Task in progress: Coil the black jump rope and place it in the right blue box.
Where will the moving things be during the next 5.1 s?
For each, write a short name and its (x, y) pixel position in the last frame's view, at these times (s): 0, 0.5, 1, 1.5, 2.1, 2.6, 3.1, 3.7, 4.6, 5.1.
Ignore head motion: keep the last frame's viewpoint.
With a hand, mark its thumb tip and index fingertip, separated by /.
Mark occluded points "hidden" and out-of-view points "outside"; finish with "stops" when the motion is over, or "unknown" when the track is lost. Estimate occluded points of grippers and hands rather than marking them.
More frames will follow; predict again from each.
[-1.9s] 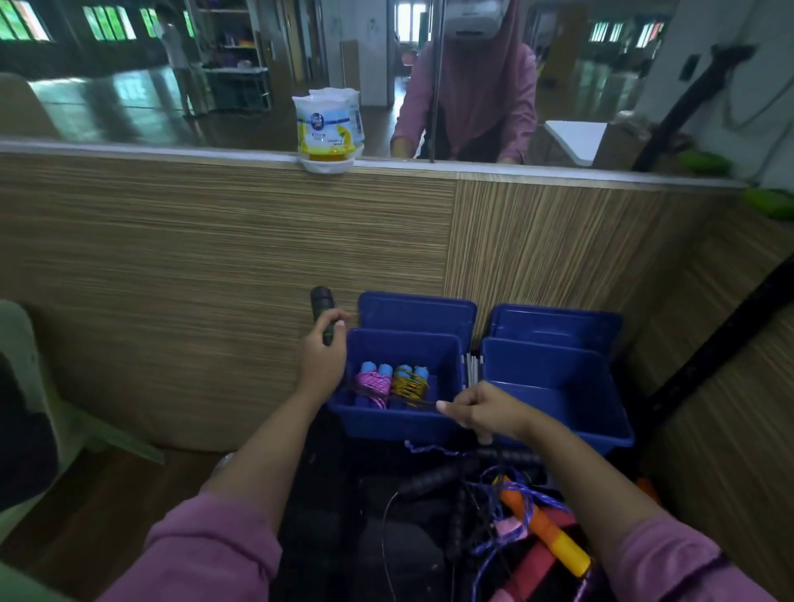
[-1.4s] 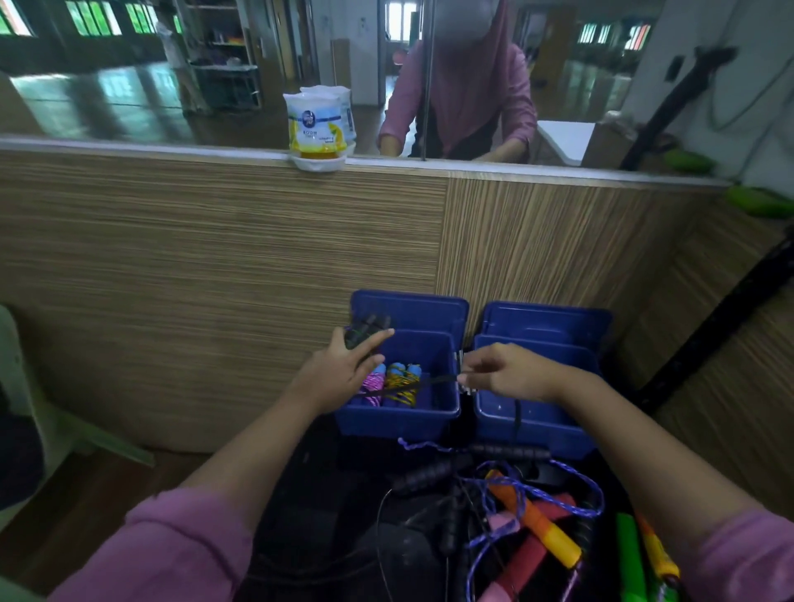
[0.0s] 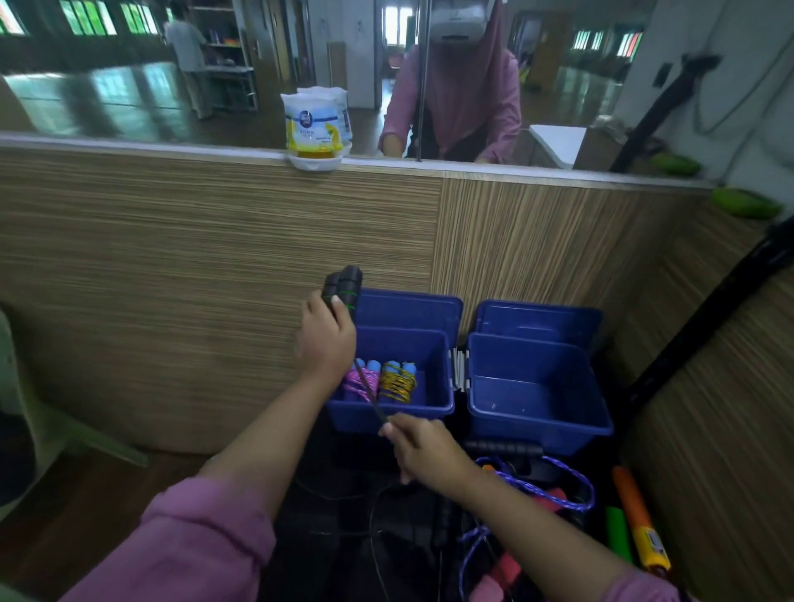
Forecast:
black jump rope with green-marked handles: (342, 298) (396, 378) (445, 409) (364, 297) (407, 407) (419, 423) (384, 340) (387, 387) (372, 330) (386, 400)
left hand: (335, 297)/(322, 295) (387, 378)/(376, 361) (434, 418)/(444, 370) (359, 294)/(347, 284) (394, 392)/(400, 366) (417, 435)/(430, 381) (380, 341)/(378, 316) (379, 380)/(374, 360) (374, 327)/(360, 310) (382, 404)/(385, 371)
right hand: (387, 426)/(385, 438) (421, 360)/(419, 367) (452, 377)/(440, 380) (386, 393)/(380, 418) (416, 383)/(423, 398) (433, 397)/(431, 396) (406, 374)/(398, 397) (395, 370)/(403, 391) (412, 415)/(415, 411) (406, 384)/(405, 388)

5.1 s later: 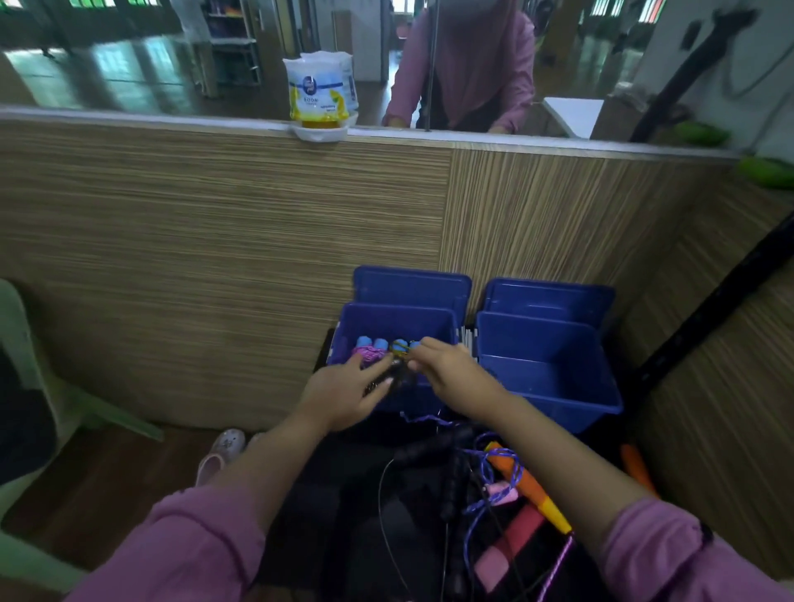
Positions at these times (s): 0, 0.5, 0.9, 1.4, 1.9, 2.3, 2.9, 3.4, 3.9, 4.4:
black jump rope with green-marked handles: (393, 376) (417, 399) (392, 341) (381, 352) (414, 408) (417, 427) (423, 428) (415, 393) (419, 365) (418, 367)
left hand: (389, 380)/(392, 348) (425, 417)/(432, 361) (403, 348)/(389, 313) (388, 354)/(369, 325) (425, 417)/(420, 388) (424, 437)/(408, 376) (426, 439)/(437, 388) (432, 398)/(419, 363) (406, 361)/(403, 337) (409, 364)/(403, 338)
right hand: (414, 360)/(412, 364) (430, 359)/(429, 376) (416, 382)/(418, 391) (406, 389)/(408, 394) (419, 373)/(423, 380) (425, 360)/(438, 393) (443, 387)/(443, 399) (446, 375)/(444, 383) (439, 375)/(437, 368) (440, 369)/(432, 366)

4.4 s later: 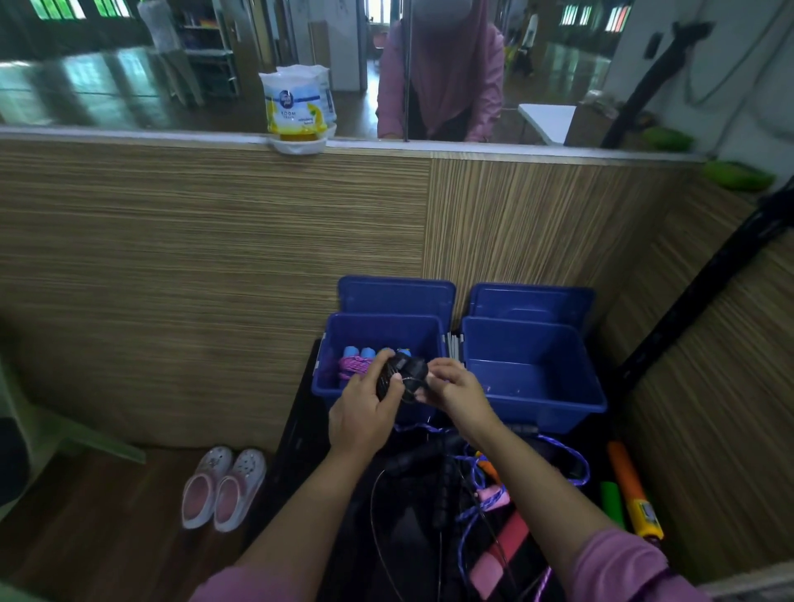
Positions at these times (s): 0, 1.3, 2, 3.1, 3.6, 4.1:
black jump rope with green-marked handles: (406, 376) (432, 368) (496, 364) (484, 373) stops
plain black jump rope: (428, 453) (428, 453) (428, 453) (428, 453) (428, 453) (524, 418)
left hand: (397, 373)/(390, 348) (415, 365)/(413, 372) (479, 361)/(466, 338) (466, 424)/(470, 407) (486, 476)/(489, 457) (472, 460)/(471, 448)
right hand: (428, 377)/(419, 374) (420, 374)/(426, 351) (497, 356)/(498, 345) (522, 388)/(520, 382) (548, 476)/(540, 467) (536, 514)/(530, 489)

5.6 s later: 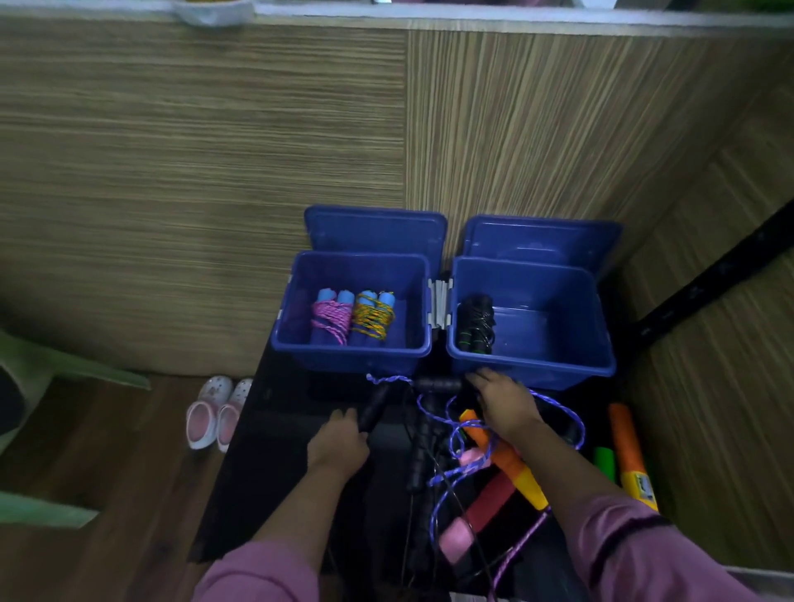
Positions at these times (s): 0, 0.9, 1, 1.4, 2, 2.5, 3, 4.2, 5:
plain black jump rope: (399, 397) (398, 408) (398, 409) (418, 414) (377, 435) (358, 441) (351, 423) (345, 421) (340, 338)
left hand: (365, 433)/(354, 419) (377, 446)/(379, 419) (375, 446)/(379, 418) (376, 441)/(384, 418) (349, 474)/(350, 446) (353, 456)/(348, 436) (350, 431)/(329, 402) (336, 452)/(327, 400) (349, 373)/(360, 340)
right hand: (481, 396)/(465, 370) (484, 401)/(482, 393) (493, 421)/(490, 402) (474, 414)/(472, 396) (402, 399)/(401, 394) (366, 422)/(360, 428) (357, 446)/(360, 431) (382, 426)/(367, 408) (377, 332)/(377, 340)

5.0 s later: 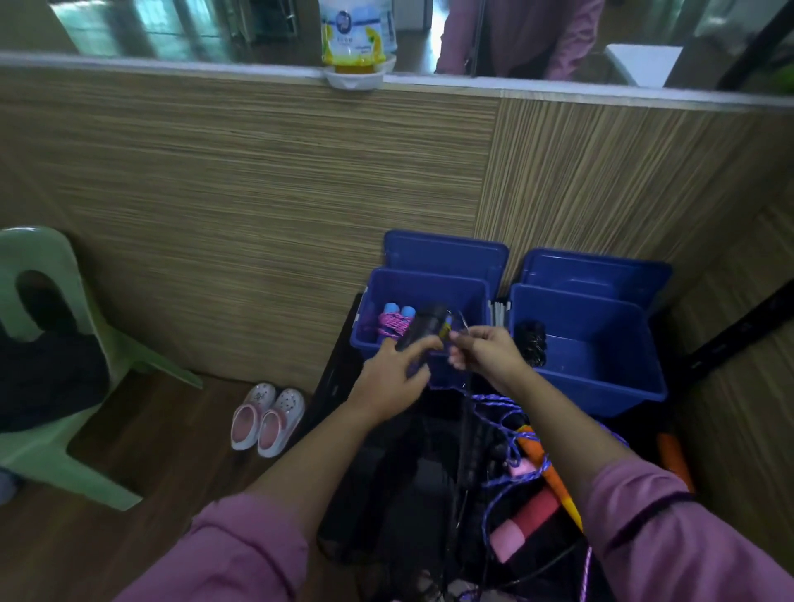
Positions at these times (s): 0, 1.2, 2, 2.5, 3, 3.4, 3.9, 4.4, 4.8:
plain black jump rope: (423, 335) (371, 306) (442, 364) (387, 288) (402, 345) (440, 385) (421, 299) (375, 283) (418, 369)
left hand: (428, 366)/(440, 338) (384, 334)/(391, 314) (426, 389)/(437, 328) (394, 300)/(369, 273) (391, 354)/(380, 342) (427, 384)/(435, 351) (418, 304)/(407, 280) (376, 287)/(359, 276) (411, 367)/(416, 350)
right hand: (452, 335)/(452, 341) (433, 375)/(459, 388) (451, 344)/(442, 346) (422, 378)/(416, 396) (427, 353)/(434, 370) (447, 339)/(446, 349) (435, 334)/(423, 365) (404, 373)/(402, 405) (425, 353)/(436, 373)

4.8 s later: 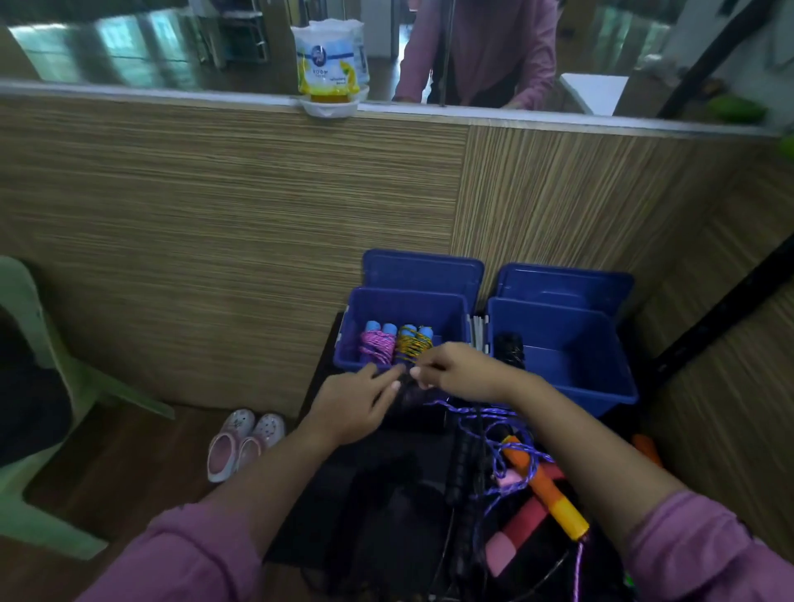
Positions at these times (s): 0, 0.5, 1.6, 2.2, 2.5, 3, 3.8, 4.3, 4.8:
plain black jump rope: (403, 386) (420, 376) (419, 408) (397, 338) (378, 341) (396, 371) (415, 369) (363, 315) (372, 372)
left hand: (396, 384)/(400, 367) (412, 376)/(416, 340) (412, 402)/(417, 373) (398, 337)/(391, 321) (390, 335)/(372, 331) (410, 372)/(397, 347) (409, 373)/(404, 348) (380, 307)/(363, 306) (378, 369)/(364, 345)
right hand: (409, 369)/(421, 389) (431, 359)/(422, 362) (418, 372)/(418, 380) (416, 367)/(411, 394) (407, 393)/(406, 417) (415, 372)/(423, 378) (435, 341)/(441, 379) (397, 380)/(403, 396) (406, 365)/(399, 374)

